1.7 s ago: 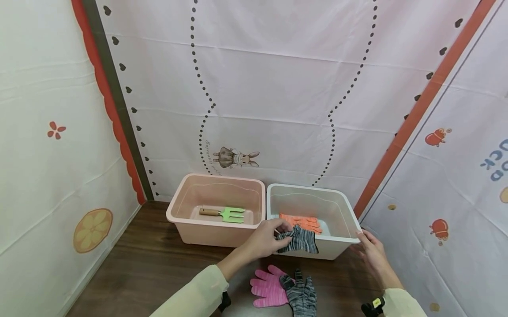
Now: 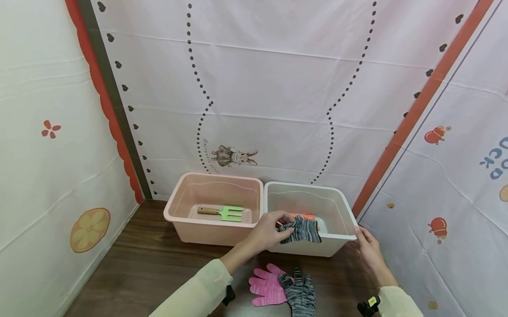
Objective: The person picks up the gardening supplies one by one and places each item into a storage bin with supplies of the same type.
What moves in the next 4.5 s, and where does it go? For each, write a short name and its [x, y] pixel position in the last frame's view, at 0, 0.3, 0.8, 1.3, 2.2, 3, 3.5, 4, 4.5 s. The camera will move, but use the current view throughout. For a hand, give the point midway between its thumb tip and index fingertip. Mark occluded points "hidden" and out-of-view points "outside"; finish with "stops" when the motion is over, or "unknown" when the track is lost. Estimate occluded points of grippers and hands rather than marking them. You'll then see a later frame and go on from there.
gray-black striped knit glove: [301, 230] [302, 228] [304, 219] [307, 212] [302, 211] [305, 212] [305, 212] hidden hidden
left hand: [291, 227] [291, 224] [295, 215] [297, 210] stops

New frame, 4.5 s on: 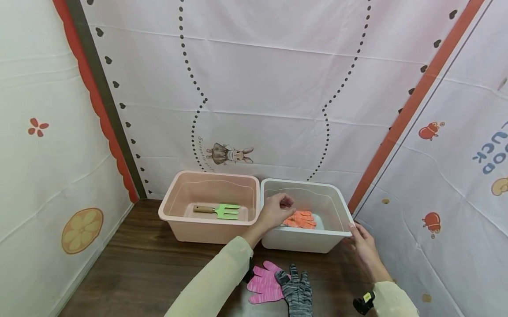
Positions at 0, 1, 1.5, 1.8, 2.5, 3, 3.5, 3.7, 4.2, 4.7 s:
left hand: [292, 207] [293, 207] [296, 206] [292, 199] [301, 211] [304, 226] [304, 236] [303, 238] [303, 251] [302, 269]

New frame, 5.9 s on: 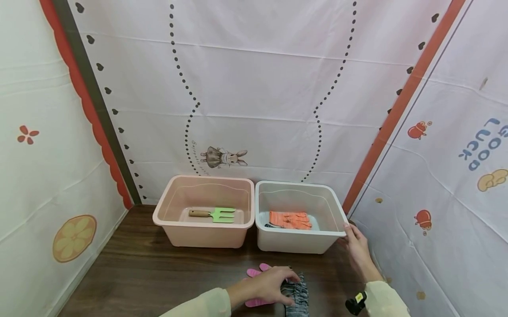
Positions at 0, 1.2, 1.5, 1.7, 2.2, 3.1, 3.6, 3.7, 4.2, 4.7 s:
left hand: [295, 295] [296, 298] [295, 299] [295, 298] [294, 299] [292, 304] [295, 301] [296, 300] [294, 290] [293, 282]

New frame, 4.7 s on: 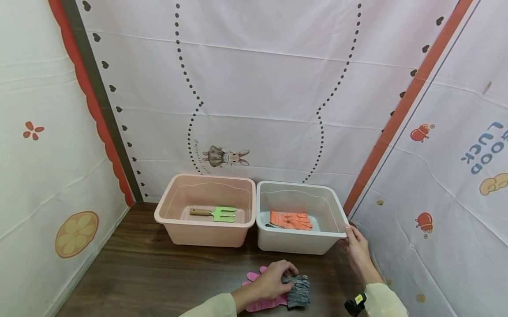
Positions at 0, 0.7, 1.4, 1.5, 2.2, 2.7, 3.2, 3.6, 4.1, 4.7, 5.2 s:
gray-black striped knit glove: [298, 291] [297, 286] [297, 280] [297, 277] [291, 264] [292, 255] [291, 243] [290, 233] [289, 220] [289, 210] [290, 206]
left hand: [293, 282] [291, 282] [289, 278] [288, 278] [280, 262] [281, 253] [278, 241] [278, 231] [278, 219] [278, 209] [280, 204]

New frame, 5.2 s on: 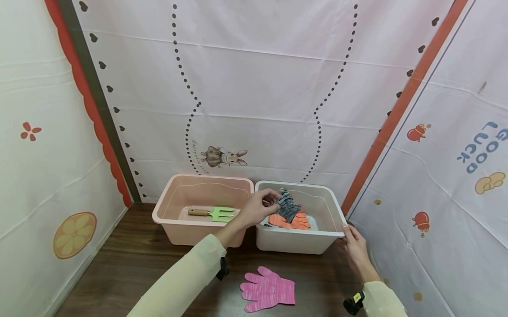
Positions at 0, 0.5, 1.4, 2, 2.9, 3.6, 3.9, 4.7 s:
gray-black striped knit glove: [288, 206] [290, 204] [290, 207] [292, 209] [292, 214] [292, 218] [292, 219] [287, 225]
left hand: [277, 204] [280, 202] [279, 205] [282, 209] [283, 214] [285, 220] stops

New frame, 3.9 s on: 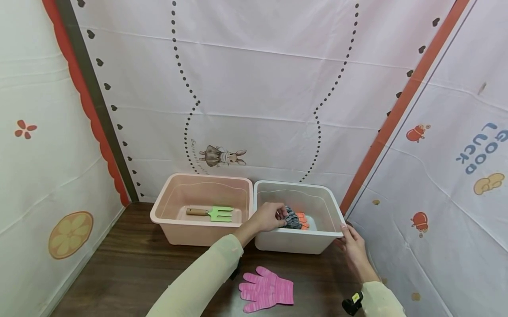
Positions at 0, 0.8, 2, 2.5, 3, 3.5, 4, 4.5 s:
left hand: [283, 221] [286, 221] [286, 216] [290, 214] [294, 219] [293, 226] [293, 232] [291, 239]

